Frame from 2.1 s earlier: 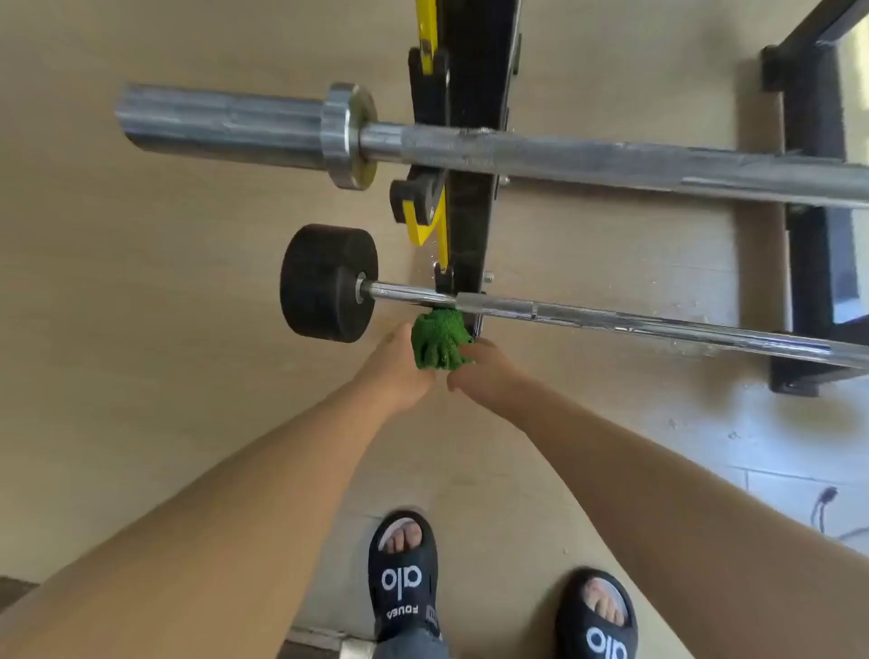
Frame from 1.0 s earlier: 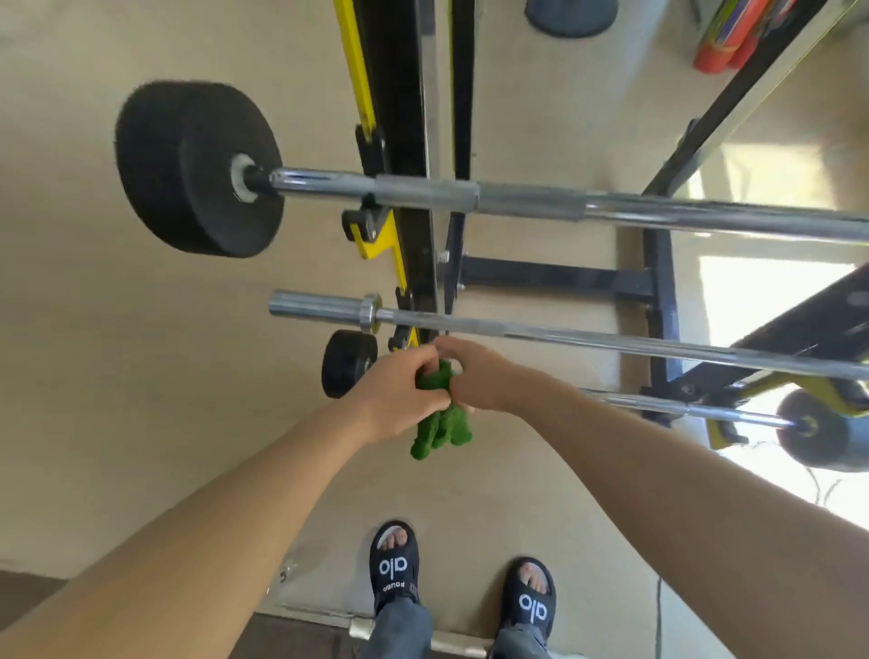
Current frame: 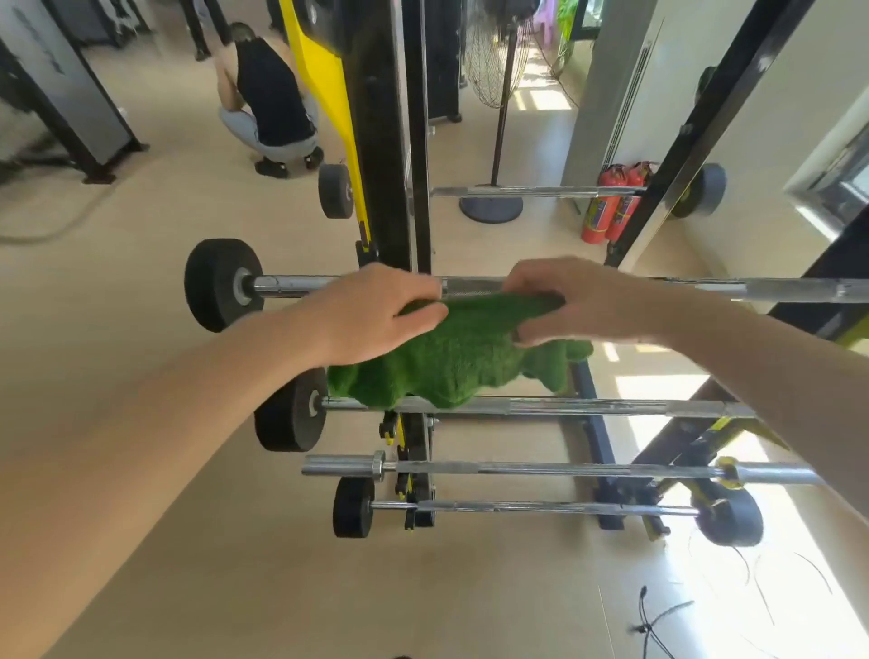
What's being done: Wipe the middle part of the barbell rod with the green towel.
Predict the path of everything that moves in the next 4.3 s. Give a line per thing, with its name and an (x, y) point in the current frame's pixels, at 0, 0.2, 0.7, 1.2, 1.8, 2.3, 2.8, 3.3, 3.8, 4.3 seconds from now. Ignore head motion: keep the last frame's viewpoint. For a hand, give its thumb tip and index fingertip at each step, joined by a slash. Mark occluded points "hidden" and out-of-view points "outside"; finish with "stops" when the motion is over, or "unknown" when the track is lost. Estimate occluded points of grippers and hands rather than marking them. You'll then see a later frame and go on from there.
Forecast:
green towel: (459, 349) (493, 275) (499, 299) (464, 302) (467, 290) (458, 298) (464, 317) (485, 332) (440, 289) (439, 296)
left hand: (448, 305)/(424, 326) (473, 235)/(454, 251) (496, 274)/(486, 264) (451, 265)/(440, 255) (457, 208)/(484, 159) (427, 254)/(419, 265) stops
right hand: (512, 340)/(505, 317) (523, 242)/(527, 250) (518, 260)/(508, 262) (492, 300)/(502, 288) (495, 253)/(495, 242) (465, 265)/(481, 277) (463, 255)/(474, 280) (450, 274)/(456, 293) (449, 267)/(464, 284) (446, 267)/(461, 277)

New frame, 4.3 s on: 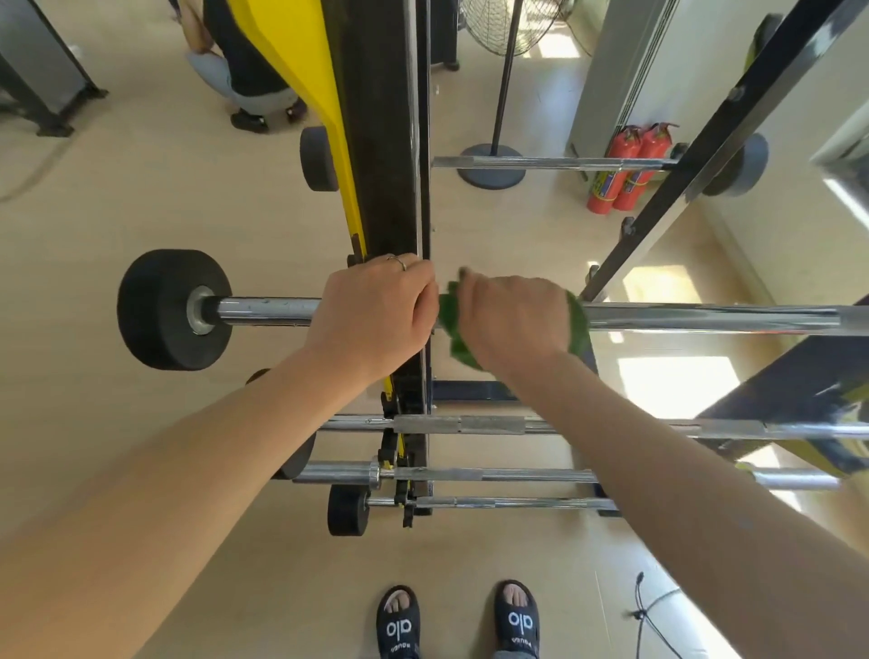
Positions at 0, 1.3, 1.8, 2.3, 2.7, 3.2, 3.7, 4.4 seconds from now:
green towel: (454, 326) (547, 354) (542, 360) (539, 355) (465, 366) (437, 319) (456, 361) (436, 331)
left hand: (436, 276)/(425, 289) (430, 279)/(422, 290) (428, 276)/(422, 290) (425, 274)/(419, 291) (427, 269)/(420, 293) (429, 269)/(420, 290) (424, 269)/(418, 294) (310, 271)/(309, 274)
right hand: (463, 289)/(481, 302) (570, 313)/(584, 316) (560, 308)/(573, 319) (564, 300)/(578, 317) (450, 288)/(461, 314) (452, 280)/(466, 314) (459, 283)/(481, 313) (466, 304)/(464, 300)

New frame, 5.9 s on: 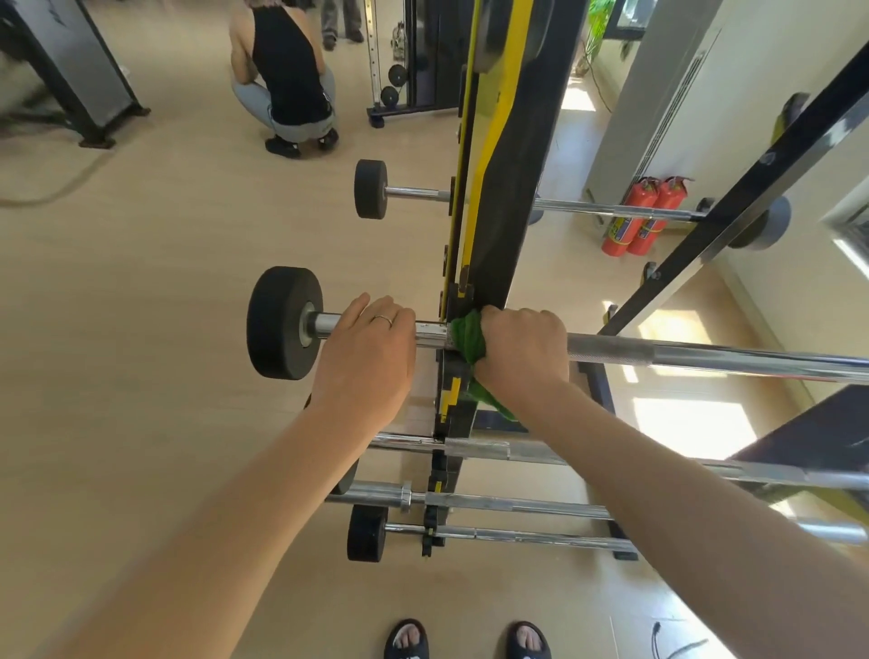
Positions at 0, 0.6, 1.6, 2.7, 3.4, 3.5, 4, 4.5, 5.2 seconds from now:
green towel: (471, 347) (466, 346) (472, 355) (494, 337) (409, 338) (438, 336) (406, 349) (329, 326) (383, 374)
left hand: (405, 337)/(401, 320) (406, 337)/(404, 320) (407, 333)/(402, 320) (463, 305)/(443, 281) (365, 307)/(371, 273) (419, 344)/(415, 304) (404, 314)/(382, 311) (443, 317)/(424, 329) (415, 361)/(410, 336)
right hand: (471, 349)/(486, 335) (485, 382)/(489, 316) (497, 368)/(497, 320) (501, 284)/(493, 286) (497, 304)/(493, 309) (497, 320)/(497, 313) (495, 298)/(499, 343) stops

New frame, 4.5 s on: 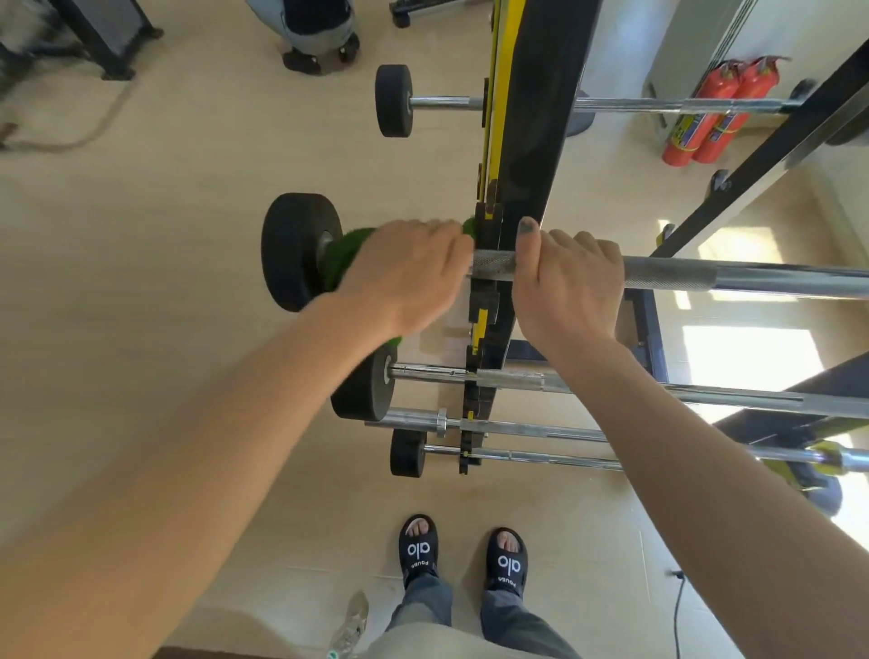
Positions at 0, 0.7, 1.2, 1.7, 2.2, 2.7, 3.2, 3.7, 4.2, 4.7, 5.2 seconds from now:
green towel: (348, 258) (408, 307) (423, 277) (369, 299) (419, 300) (445, 285) (425, 283) (516, 232) (533, 251) (538, 274) (568, 303)
left hand: (469, 244)/(449, 258) (442, 294)/(437, 267) (465, 267)/(451, 245) (387, 279)/(388, 257) (453, 280)/(426, 247) (455, 227)/(422, 235) (422, 231)/(401, 213) (545, 237)/(507, 208) (526, 248)/(503, 236) (536, 232)/(522, 207) (569, 234)/(557, 215)
right hand: (531, 224)/(536, 271) (530, 222)/(535, 270) (531, 222)/(536, 271) (530, 228)/(540, 270) (539, 227)/(539, 271) (538, 229)/(541, 271) (542, 228)/(538, 267) (636, 184)/(576, 206) (651, 180)/(603, 224) (645, 264)/(654, 193) (682, 252)/(708, 183)

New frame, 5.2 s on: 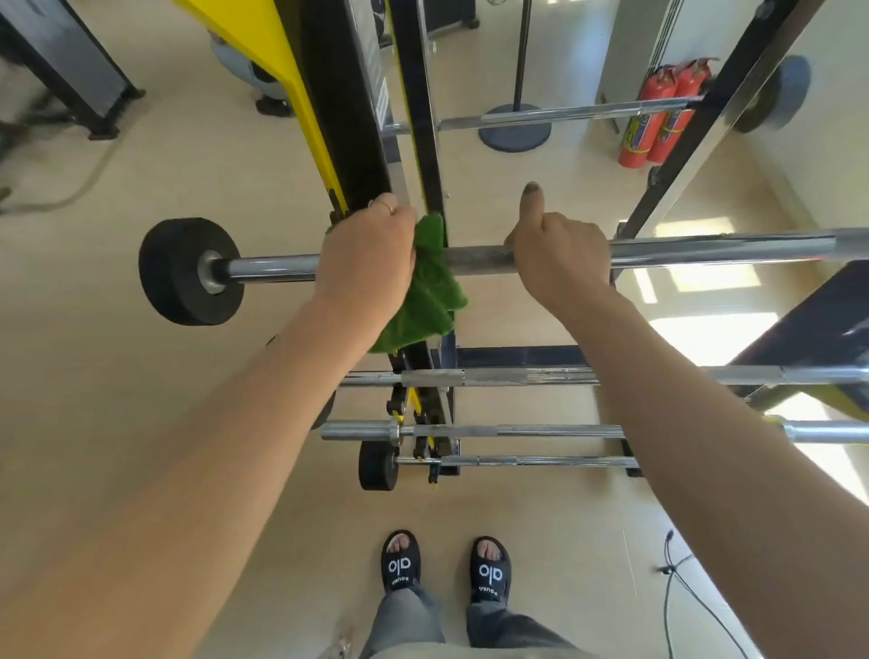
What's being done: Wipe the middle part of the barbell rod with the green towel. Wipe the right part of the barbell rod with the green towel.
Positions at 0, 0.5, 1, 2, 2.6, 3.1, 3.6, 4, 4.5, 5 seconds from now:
green towel: (425, 292) (438, 285) (491, 264) (477, 307) (660, 277) (627, 275) (576, 258) (732, 276) (655, 276) (818, 278)
left hand: (411, 229)/(403, 214) (421, 223)/(420, 211) (491, 286)/(476, 234) (517, 262)/(505, 264) (685, 294)/(670, 213) (520, 266)/(507, 259) (521, 251)/(499, 260) (527, 261)/(508, 259) (699, 233)/(679, 167) (836, 226)/(772, 234)
right hand: (527, 237)/(539, 174) (540, 191)/(512, 226) (541, 218)/(547, 189) (552, 173)/(515, 197) (742, 161)/(677, 182) (664, 228)/(676, 258) (533, 255)/(551, 264) (632, 204)/(636, 256) (740, 154)/(672, 176) outside

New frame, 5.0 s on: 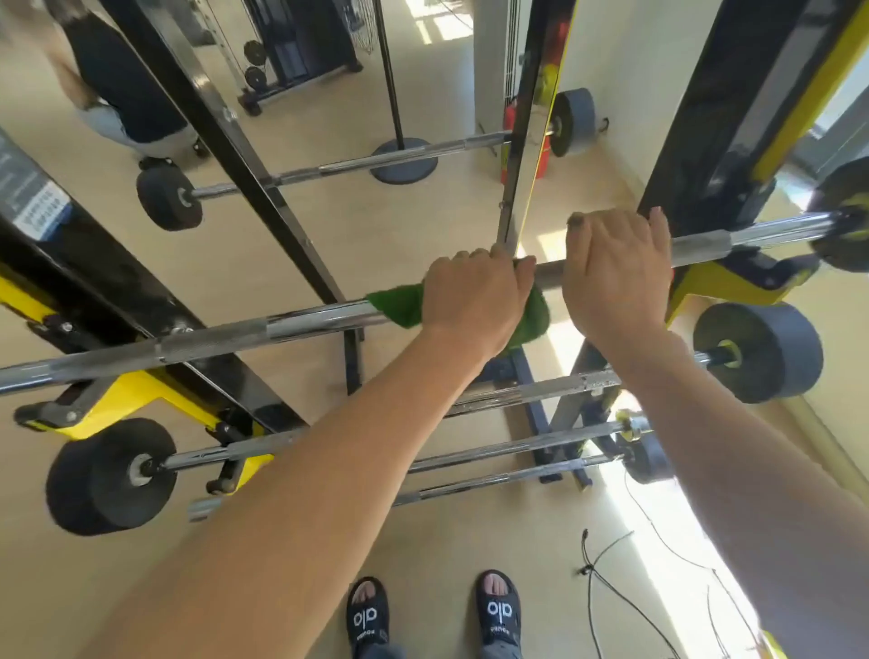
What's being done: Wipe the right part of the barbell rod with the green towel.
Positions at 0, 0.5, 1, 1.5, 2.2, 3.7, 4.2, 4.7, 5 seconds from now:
green towel: (523, 312) (464, 327) (511, 303) (611, 290) (656, 286) (705, 271) (690, 301) (606, 302) (656, 262)
left hand: (520, 266)/(484, 276) (484, 266)/(456, 270) (521, 294)/(482, 262) (619, 272)/(582, 258) (671, 258)/(611, 258) (714, 223)/(683, 240) (716, 223)/(684, 239) (642, 234)/(616, 273) (653, 203)/(624, 251)
right hand: (590, 221)/(580, 252) (604, 218)/(605, 250) (609, 226)/(602, 203) (757, 186)/(724, 212) (829, 185)/(767, 259) (806, 191)/(783, 254) (805, 189)/(779, 252) (796, 191)/(787, 254) (793, 194)/(794, 252)

